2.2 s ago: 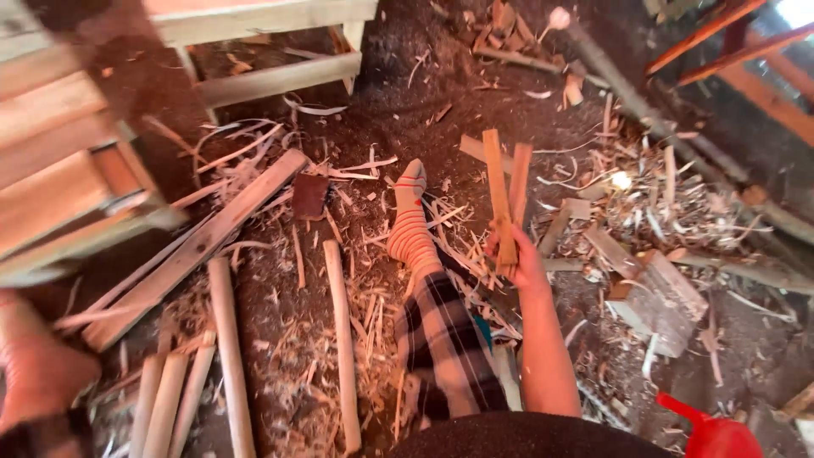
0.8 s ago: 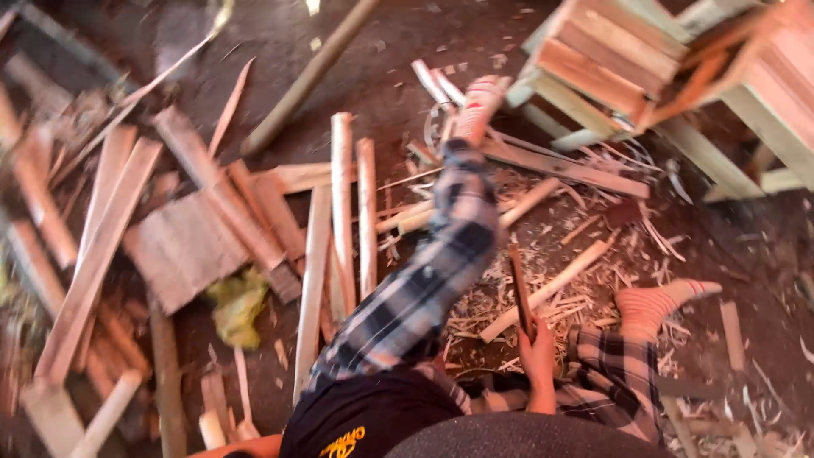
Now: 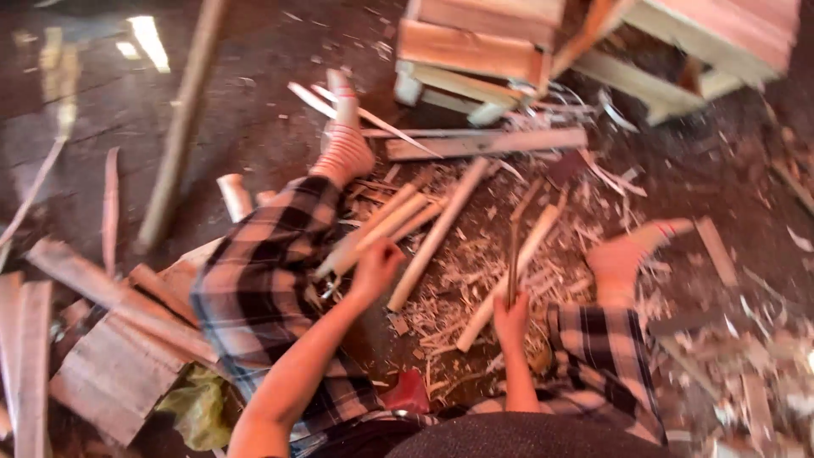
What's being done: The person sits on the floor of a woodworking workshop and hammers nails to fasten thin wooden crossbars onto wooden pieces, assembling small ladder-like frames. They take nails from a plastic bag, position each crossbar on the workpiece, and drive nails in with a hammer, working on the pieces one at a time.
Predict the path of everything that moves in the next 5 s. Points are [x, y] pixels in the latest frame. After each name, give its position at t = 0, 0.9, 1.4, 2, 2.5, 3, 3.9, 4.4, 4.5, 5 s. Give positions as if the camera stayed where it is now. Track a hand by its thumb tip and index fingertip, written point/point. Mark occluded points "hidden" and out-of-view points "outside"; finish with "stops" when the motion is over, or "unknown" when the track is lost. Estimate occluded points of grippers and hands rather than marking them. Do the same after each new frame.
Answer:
thin tan wooden slat: [514, 254] [509, 227] [472, 251] [436, 278] [443, 277] [443, 276] [450, 282] [468, 287] [461, 288] [435, 273]
thin reddish-brown wooden slat: [518, 242] [509, 223] [466, 245] [457, 273] [506, 259] stops
left hand: [401, 257]/[399, 255] [415, 265]/[411, 259] [414, 267]/[408, 261] [404, 262]/[401, 258] [405, 259]/[401, 256] [399, 261]/[396, 257] [408, 253]/[405, 248] [476, 290]/[472, 281] [475, 295]/[472, 288] [474, 292]/[475, 290]
right hand: [492, 295]/[511, 290] [487, 260]/[502, 262] [481, 270]/[486, 267] [467, 297]/[477, 280] [488, 297]/[486, 303] [491, 295]/[492, 298] [599, 326]/[601, 321] outside outside [528, 451]/[526, 447]

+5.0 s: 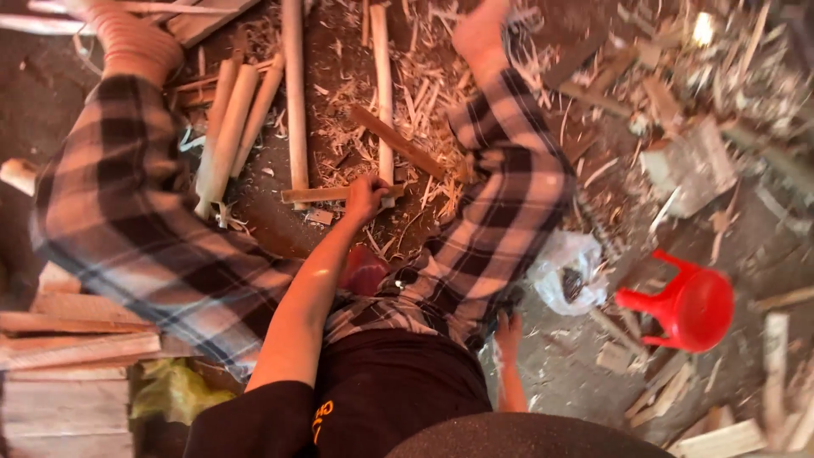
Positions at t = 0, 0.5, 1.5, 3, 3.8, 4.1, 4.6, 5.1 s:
thin tan wooden slat: [341, 193] [351, 198] [354, 195] [355, 197] [352, 205] stops
dark claw hammer: [501, 333] [646, 348] [427, 202] [430, 237] [423, 229] [432, 227] stops
left hand: [389, 194]/[389, 191] [397, 190]/[397, 194] [403, 196]/[400, 194] [400, 193]/[402, 194] [403, 201]/[401, 199] stops
right hand: [499, 311]/[499, 309] [691, 320]/[694, 312] [387, 165]/[407, 192] [402, 211]/[434, 203] [395, 202]/[403, 191] [409, 198]/[420, 190] [409, 206]/[414, 198] [416, 199]/[416, 188]

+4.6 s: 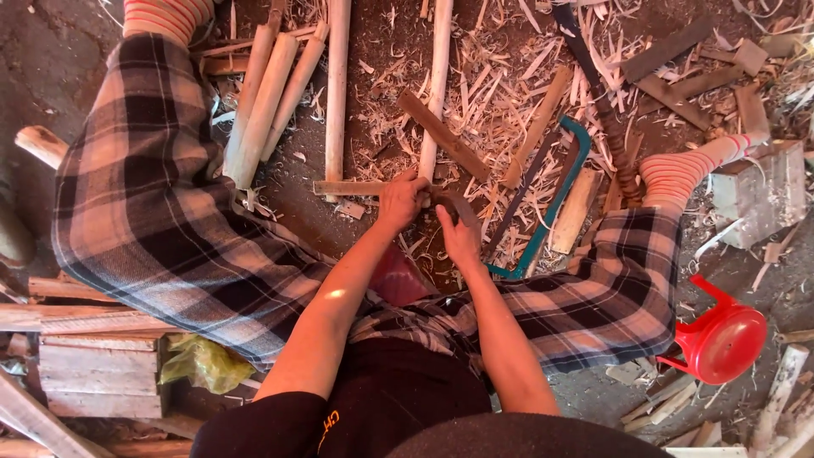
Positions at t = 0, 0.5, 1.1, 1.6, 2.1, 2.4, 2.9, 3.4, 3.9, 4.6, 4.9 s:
right hand: [435, 207]/[440, 195] [444, 202]/[445, 188] [438, 199]/[440, 189] [446, 202]/[449, 193] [438, 201]/[446, 202] [435, 196]/[443, 195] [451, 192]/[455, 188] [440, 199]/[458, 187] [434, 203]/[440, 193] [426, 204]/[434, 194] [427, 202]/[431, 193]

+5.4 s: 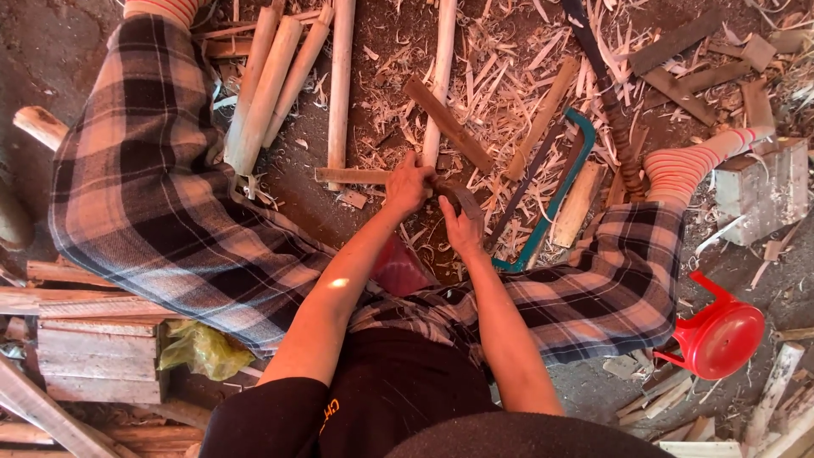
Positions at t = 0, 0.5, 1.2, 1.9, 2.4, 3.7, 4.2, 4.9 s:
thin reddish-brown wooden slat: [449, 125] [449, 125] [449, 125] [449, 125] [449, 125] [449, 125] [449, 125] [484, 127]
dark claw hammer: [460, 224] [462, 223] [459, 229] [463, 226] [450, 225] [478, 219] [472, 219] [479, 215]
left hand: [430, 189]/[434, 185] [429, 187]/[430, 184] [420, 183]/[420, 177] [419, 180]/[419, 177] [419, 180]/[418, 176] [329, 146]/[312, 136] [335, 141]/[307, 127] [455, 119]/[456, 106]
right hand: [440, 194]/[446, 183] [440, 194]/[447, 183] [442, 198]/[449, 190] [445, 193]/[451, 182] [428, 193]/[434, 186] [501, 174]/[500, 180] [496, 178]/[493, 186] [492, 167]/[483, 181]

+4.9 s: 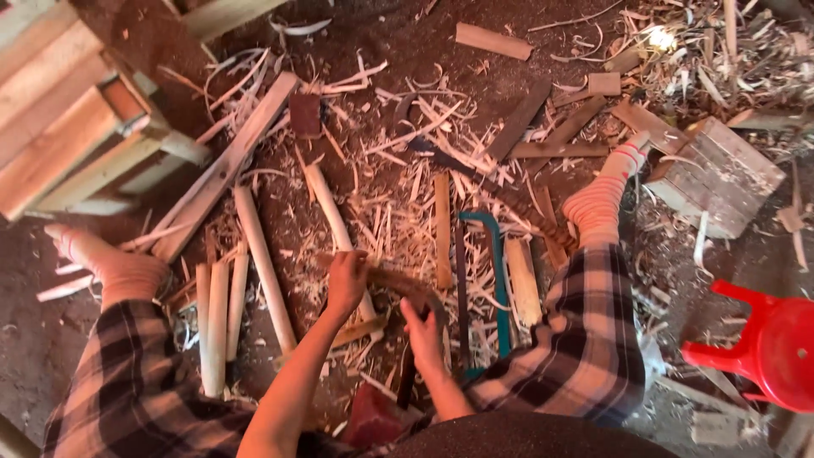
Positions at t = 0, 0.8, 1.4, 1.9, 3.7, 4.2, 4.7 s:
thin reddish-brown wooden slat: [371, 274] [355, 232] [338, 276] [321, 298] [320, 290] stops
dark claw hammer: [416, 337] [420, 305] [425, 315] [429, 330] [429, 322] [428, 309] [428, 309]
left hand: [369, 267]/[365, 257] [372, 240]/[368, 221] [346, 274]/[347, 273] [334, 290]/[341, 282] outside [92, 261]/[69, 254] [401, 366]/[403, 349]
right hand: [400, 296]/[413, 304] [411, 281]/[435, 280] [419, 285]/[431, 285] [419, 297]/[442, 292] [419, 293]/[447, 287] [446, 295]/[470, 273] [590, 373]/[599, 368]

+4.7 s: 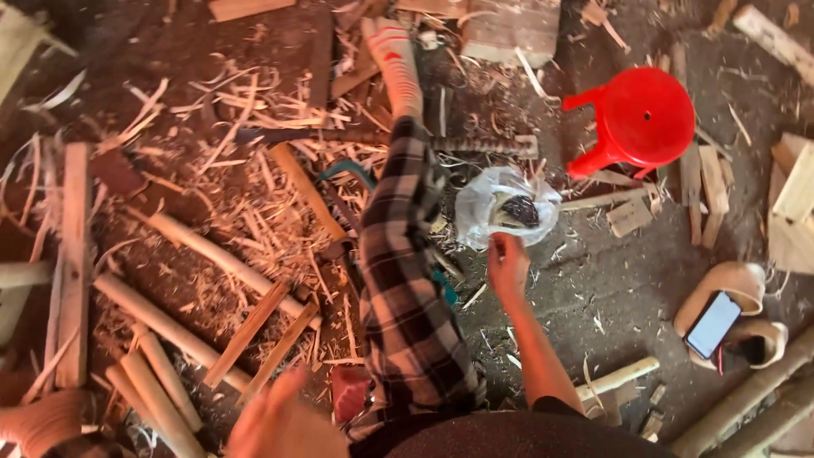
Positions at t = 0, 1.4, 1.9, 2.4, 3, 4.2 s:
left hand: [319, 356]/[309, 343] [394, 321]/[346, 285] stops
right hand: [492, 244]/[495, 236] [531, 222]/[531, 221] [527, 222]/[532, 216] [530, 224]/[528, 221] [529, 207]/[527, 198] [536, 207]/[537, 204]

